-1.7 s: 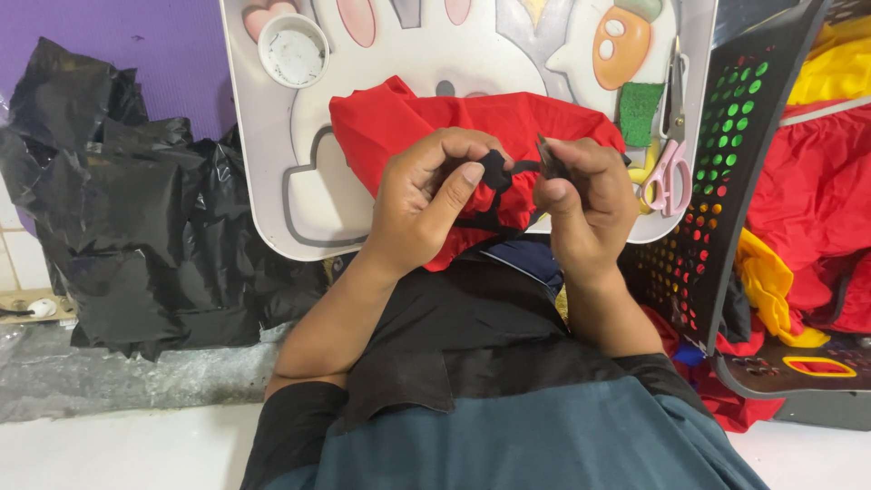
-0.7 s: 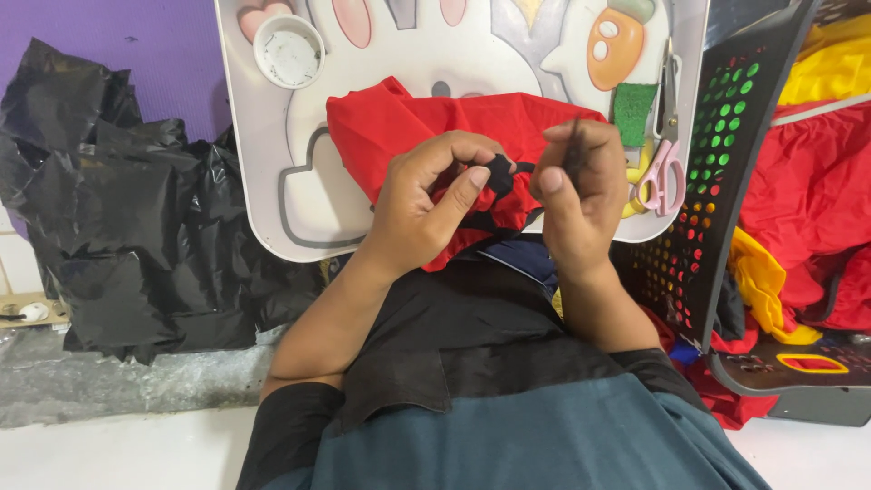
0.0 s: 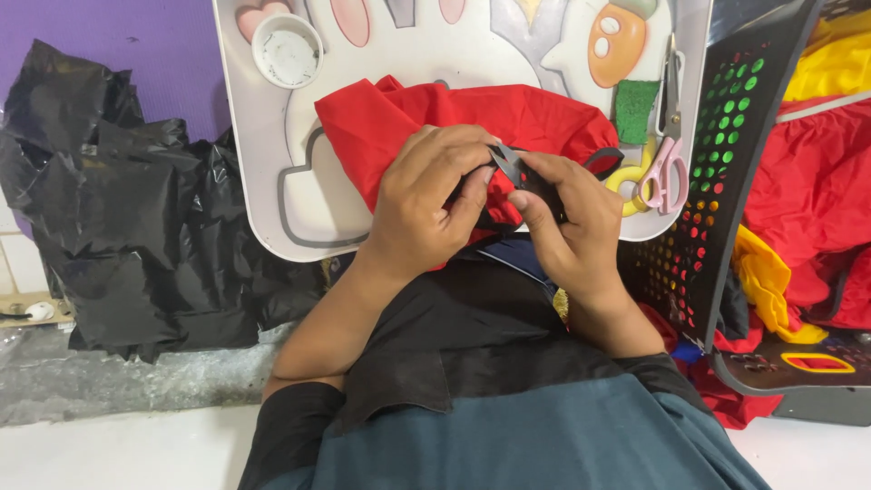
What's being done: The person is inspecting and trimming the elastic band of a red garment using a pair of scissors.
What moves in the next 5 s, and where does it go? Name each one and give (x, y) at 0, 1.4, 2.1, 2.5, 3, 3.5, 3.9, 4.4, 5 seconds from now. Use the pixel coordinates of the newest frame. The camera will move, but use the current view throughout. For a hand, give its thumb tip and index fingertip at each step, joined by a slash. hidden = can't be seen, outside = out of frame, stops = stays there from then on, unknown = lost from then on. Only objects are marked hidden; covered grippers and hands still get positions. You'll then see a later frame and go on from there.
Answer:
red garment with black elastic trim: (463, 128) (467, 128) (467, 122) (469, 121) (470, 129) (475, 133) stops
black thread snips: (524, 177) (545, 163) (523, 174) (521, 174) (579, 181) (533, 200) (525, 173) (519, 184) (515, 184)
left hand: (491, 161)/(497, 156) (471, 166)/(487, 141) (495, 157)/(496, 154) (495, 157)/(496, 154) (468, 163)/(473, 132) (464, 166)/(469, 148) (459, 164)/(473, 156) (463, 176)/(481, 174) (469, 172)/(482, 163)
right hand: (514, 193)/(521, 160) (541, 183)/(545, 137) (511, 191)/(521, 152) (508, 185)/(518, 152) (534, 182)/(551, 157) (481, 200)/(495, 174) (510, 192)/(514, 152) (498, 196)/(509, 160) (504, 197)/(505, 159)

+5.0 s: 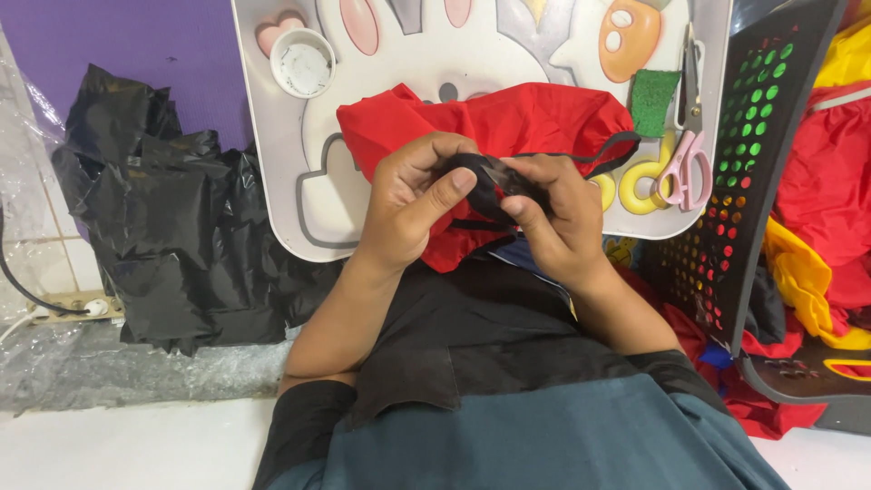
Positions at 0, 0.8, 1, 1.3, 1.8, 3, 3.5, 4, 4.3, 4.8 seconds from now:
black thread snips: (517, 184) (514, 180) (519, 176) (513, 179) (518, 176) (529, 170) (514, 179) stops
right hand: (505, 198)/(507, 159) (507, 194)/(511, 159) (520, 196)/(518, 157) (509, 196)/(510, 159) (523, 193)/(524, 156) (533, 186)/(529, 146) (502, 194)/(507, 154) stops

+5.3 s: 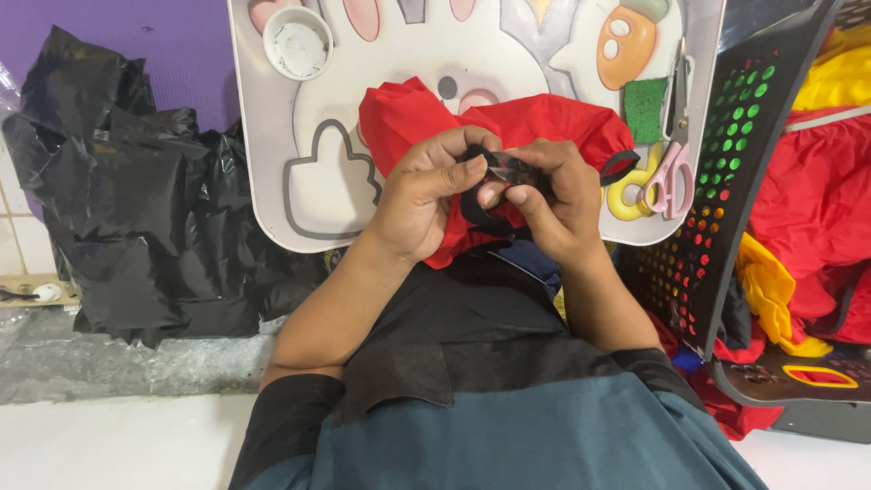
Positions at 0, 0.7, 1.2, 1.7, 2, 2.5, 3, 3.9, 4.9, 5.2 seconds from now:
red garment with black elastic trim: (490, 135) (490, 137) (488, 138) (488, 139) (488, 139) (485, 138) (484, 139) (474, 142) (474, 154) (478, 149)
black thread snips: (520, 173) (515, 172) (514, 174) (530, 164) (512, 171) (568, 157) (573, 140) (559, 206) (592, 110) (526, 193)
left hand: (484, 160)/(498, 149) (477, 158)/(491, 147) (477, 158)/(493, 147) (479, 158)/(493, 149) (479, 157)/(493, 148) (499, 165)/(498, 149) (463, 158)/(473, 161) (430, 153)/(431, 177) (365, 117)/(394, 141) (351, 112)/(369, 133)
right hand: (516, 189)/(515, 152) (505, 184)/(507, 150) (498, 187)/(503, 154) (529, 178)/(530, 141) (499, 191)/(508, 149) (540, 182)/(558, 136) (527, 141)/(528, 142) (533, 132)/(538, 148) (558, 112)/(540, 117) (501, 199)/(482, 196)

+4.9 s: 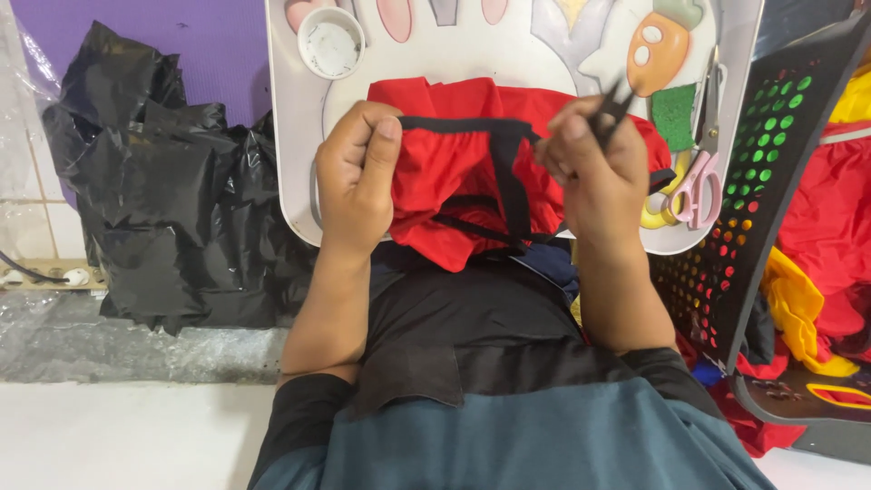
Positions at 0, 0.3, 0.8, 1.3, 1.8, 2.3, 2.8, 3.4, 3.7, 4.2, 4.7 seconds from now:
red garment with black elastic trim: (490, 157) (495, 151) (492, 134) (491, 131) (495, 130) (497, 129) (492, 125) stops
black thread snips: (607, 116) (539, 196) (578, 102) (537, 103) (576, 82) (570, 96) (519, 142) (511, 138) stops
left hand: (386, 117)/(413, 141) (374, 112)/(389, 133) (441, 107)/(401, 105) (480, 125)/(471, 110) (485, 134)/(481, 116) (485, 135)/(480, 121) (481, 135)/(480, 118) (483, 139)/(486, 120) stops
right hand: (573, 117)/(556, 122) (514, 202)/(496, 198) (524, 108)/(536, 65) (501, 120)/(504, 106) (555, 81)/(550, 92) (542, 101)/(542, 93) (513, 156)/(511, 124) (503, 154)/(513, 123) (501, 156)/(509, 125) (503, 159)/(512, 124) (509, 155)/(510, 123)

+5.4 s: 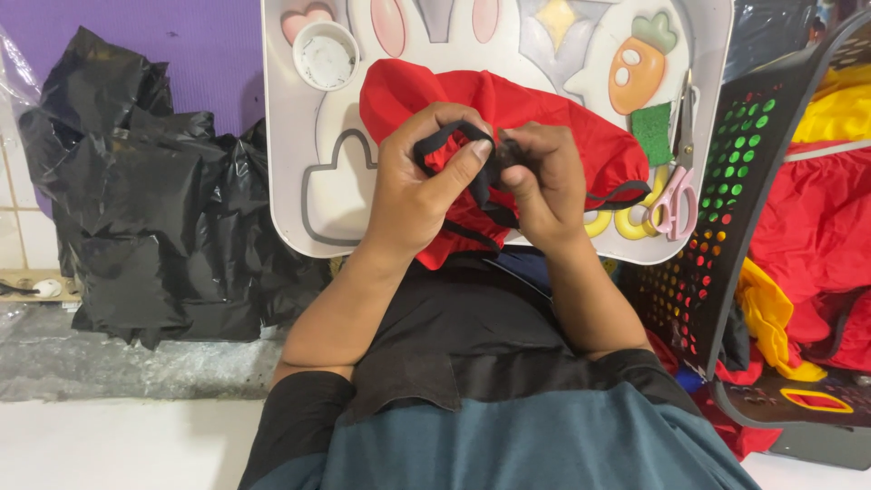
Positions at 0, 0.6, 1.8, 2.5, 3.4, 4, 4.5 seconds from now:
black thread snips: (509, 154) (506, 153) (521, 145) (561, 149) (568, 155) (583, 171) (584, 169)
left hand: (491, 146)/(489, 134) (491, 151)/(489, 138) (495, 149)/(494, 135) (483, 135)/(479, 127) (486, 163)/(469, 143) (450, 141)/(455, 160) (486, 162)/(487, 181)
right hand: (515, 167)/(514, 134) (505, 170)/(504, 136) (525, 164)/(515, 132) (542, 169)/(552, 128) (515, 118)/(535, 116) (552, 138)/(531, 140) (533, 158)/(532, 121)

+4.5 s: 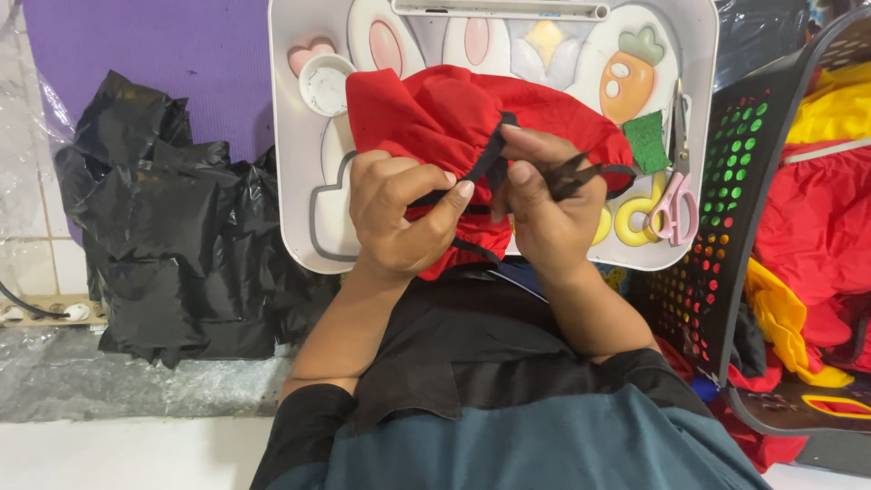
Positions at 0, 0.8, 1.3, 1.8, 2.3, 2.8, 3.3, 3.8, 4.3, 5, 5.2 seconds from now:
red garment with black elastic trim: (471, 147) (481, 144) (458, 151) (449, 156) (471, 157) (489, 133) (483, 126) (486, 121) (477, 126) (473, 136) (474, 136)
black thread snips: (570, 177) (586, 173) (610, 90) (610, 82) (521, 244) (555, 207) (576, 191) (595, 186) (591, 173) (591, 128) (568, 141)
left hand: (469, 174)/(472, 192) (411, 145)/(423, 164) (381, 145)/(387, 142) (313, 132)/(331, 161) (372, 112)/(350, 129) (434, 132)/(423, 120) (462, 162)/(455, 172) (438, 172)/(438, 186) (438, 147)/(437, 135) (407, 161)/(422, 175) (414, 164)/(425, 168)
right hand: (520, 169)/(517, 134) (528, 134)/(539, 113) (537, 100)/(543, 79) (545, 98)/(550, 73) (492, 230)/(485, 233) (518, 186)/(515, 173) (553, 143)/(567, 159) (586, 130)/(586, 152) (557, 141)/(559, 135) (563, 130)/(553, 128) (538, 140)/(528, 138)

